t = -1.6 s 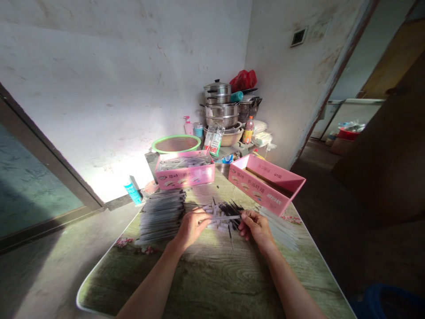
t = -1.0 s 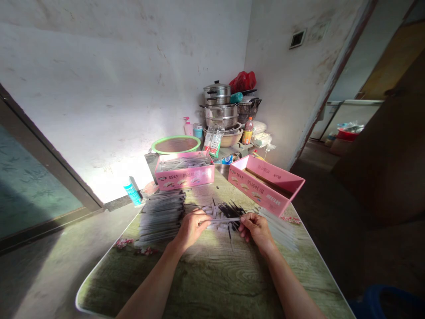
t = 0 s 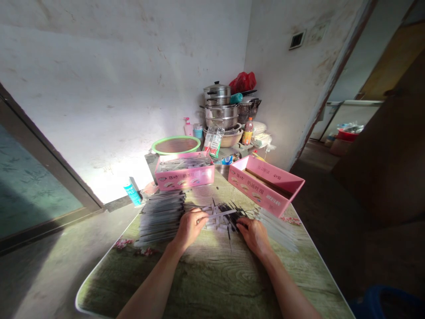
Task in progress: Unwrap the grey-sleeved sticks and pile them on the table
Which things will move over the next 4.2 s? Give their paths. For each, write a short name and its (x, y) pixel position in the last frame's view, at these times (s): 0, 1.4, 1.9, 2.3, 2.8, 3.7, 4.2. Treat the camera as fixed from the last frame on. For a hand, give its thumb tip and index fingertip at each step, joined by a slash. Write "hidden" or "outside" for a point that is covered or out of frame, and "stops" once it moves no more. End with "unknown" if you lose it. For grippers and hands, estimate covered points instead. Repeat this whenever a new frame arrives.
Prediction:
grey-sleeved stick: (220, 214) (213, 210) (219, 219) (224, 216) (229, 215) (272, 217) hidden
left hand: (207, 218)/(211, 218) (201, 215)/(204, 215) (211, 220)/(214, 221) (209, 220)/(213, 218) (208, 215)/(210, 215) (202, 212)/(207, 209) (188, 213)/(192, 208)
right hand: (239, 225)/(235, 226) (265, 211)/(260, 218) (234, 223)/(230, 216) (240, 222)/(237, 224) (242, 221)/(239, 222) (283, 220)/(282, 219) (242, 222)/(241, 220)

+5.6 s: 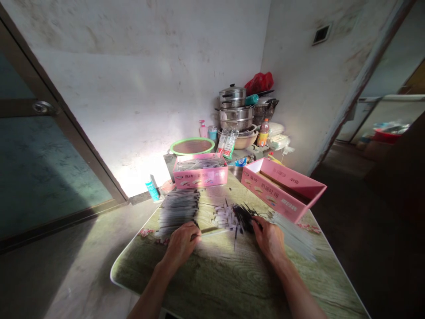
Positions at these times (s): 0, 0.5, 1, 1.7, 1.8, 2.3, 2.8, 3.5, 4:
grey-sleeved stick: (210, 232) (238, 218) (238, 221) (236, 220) (234, 216) (232, 214) (236, 220) (221, 207) (226, 211)
left hand: (197, 236)/(200, 240) (221, 220)/(223, 221) (222, 223)/(224, 222) (221, 221)/(221, 223) (219, 219)/(220, 219) (219, 218)/(220, 218) (221, 221)/(222, 222) (210, 212)/(212, 213) (215, 215)/(216, 214)
right hand: (255, 222)/(252, 219) (254, 217)/(254, 229) (255, 215)/(254, 227) (253, 220)/(256, 225) (256, 218)/(259, 222) (253, 224)/(249, 223) (252, 220)/(249, 223) (279, 214)/(275, 220) (261, 227)/(259, 232)

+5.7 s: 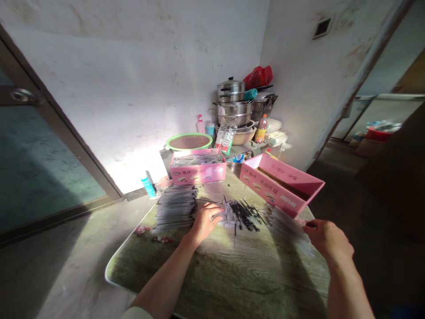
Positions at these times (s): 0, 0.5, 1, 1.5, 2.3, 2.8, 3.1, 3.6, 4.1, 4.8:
grey-sleeved stick: hidden hidden (183, 226) (205, 229) (238, 219) (236, 217) stops
left hand: (221, 217)/(226, 212) (178, 208)/(180, 199) (165, 231)/(167, 225) (192, 235)/(195, 235) (224, 215)/(227, 217) (221, 215)/(224, 216) stops
right hand: (303, 224)/(304, 226) (262, 217)/(262, 217) (262, 216)/(262, 217) (263, 215)/(261, 217) (257, 210)/(252, 222) (252, 214)/(253, 227) (253, 213)/(252, 226) (252, 214)/(254, 226) (250, 216)/(252, 222) (253, 213)/(255, 225)

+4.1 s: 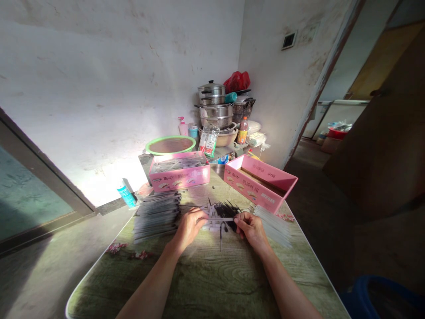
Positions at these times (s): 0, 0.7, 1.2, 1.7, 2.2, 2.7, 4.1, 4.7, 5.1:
grey-sleeved stick: (220, 220) (220, 219) (220, 220) (216, 217) (220, 219) (208, 209) (220, 220) stops
left hand: (205, 220)/(208, 222) (206, 220)/(209, 222) (207, 220)/(209, 222) (204, 218)/(205, 220) (206, 220)/(208, 222) (197, 214)/(199, 216) (207, 222)/(212, 220) stops
right hand: (234, 218)/(237, 223) (237, 214)/(240, 226) (234, 218)/(239, 225) (238, 221)/(239, 223) (235, 219)/(234, 226) (263, 208)/(262, 215) (234, 218)/(237, 227) stops

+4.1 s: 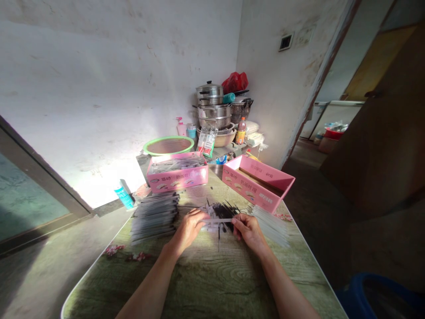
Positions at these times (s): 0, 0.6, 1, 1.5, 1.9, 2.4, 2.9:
grey-sleeved stick: (218, 221) (220, 221) (220, 221) (265, 209) (270, 219) hidden hidden
left hand: (205, 222)/(210, 221) (207, 223)/(211, 222) (206, 223)/(210, 221) (205, 221)/(212, 220) (205, 224)/(212, 223) (199, 218)/(203, 215) (137, 243)/(141, 242)
right hand: (232, 218)/(235, 227) (233, 217)/(237, 228) (234, 217)/(237, 228) (273, 210)/(271, 212) (278, 222)/(279, 222) (240, 217)/(241, 217) (241, 216)/(242, 215)

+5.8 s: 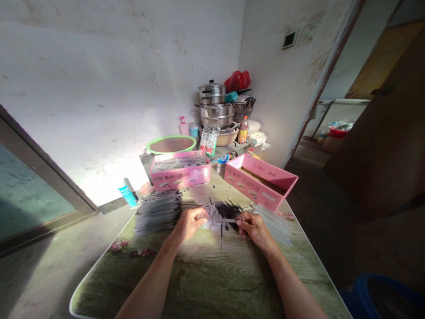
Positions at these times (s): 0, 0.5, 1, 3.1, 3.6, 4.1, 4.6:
grey-sleeved stick: (221, 220) (223, 219) (219, 217) (222, 220) (223, 220) (224, 220) (256, 207)
right hand: (236, 221)/(239, 225) (240, 214)/(240, 226) (240, 218)/(244, 223) (233, 217)/(237, 228) (233, 218)/(237, 225) (236, 216)/(241, 227) (265, 208)/(265, 210)

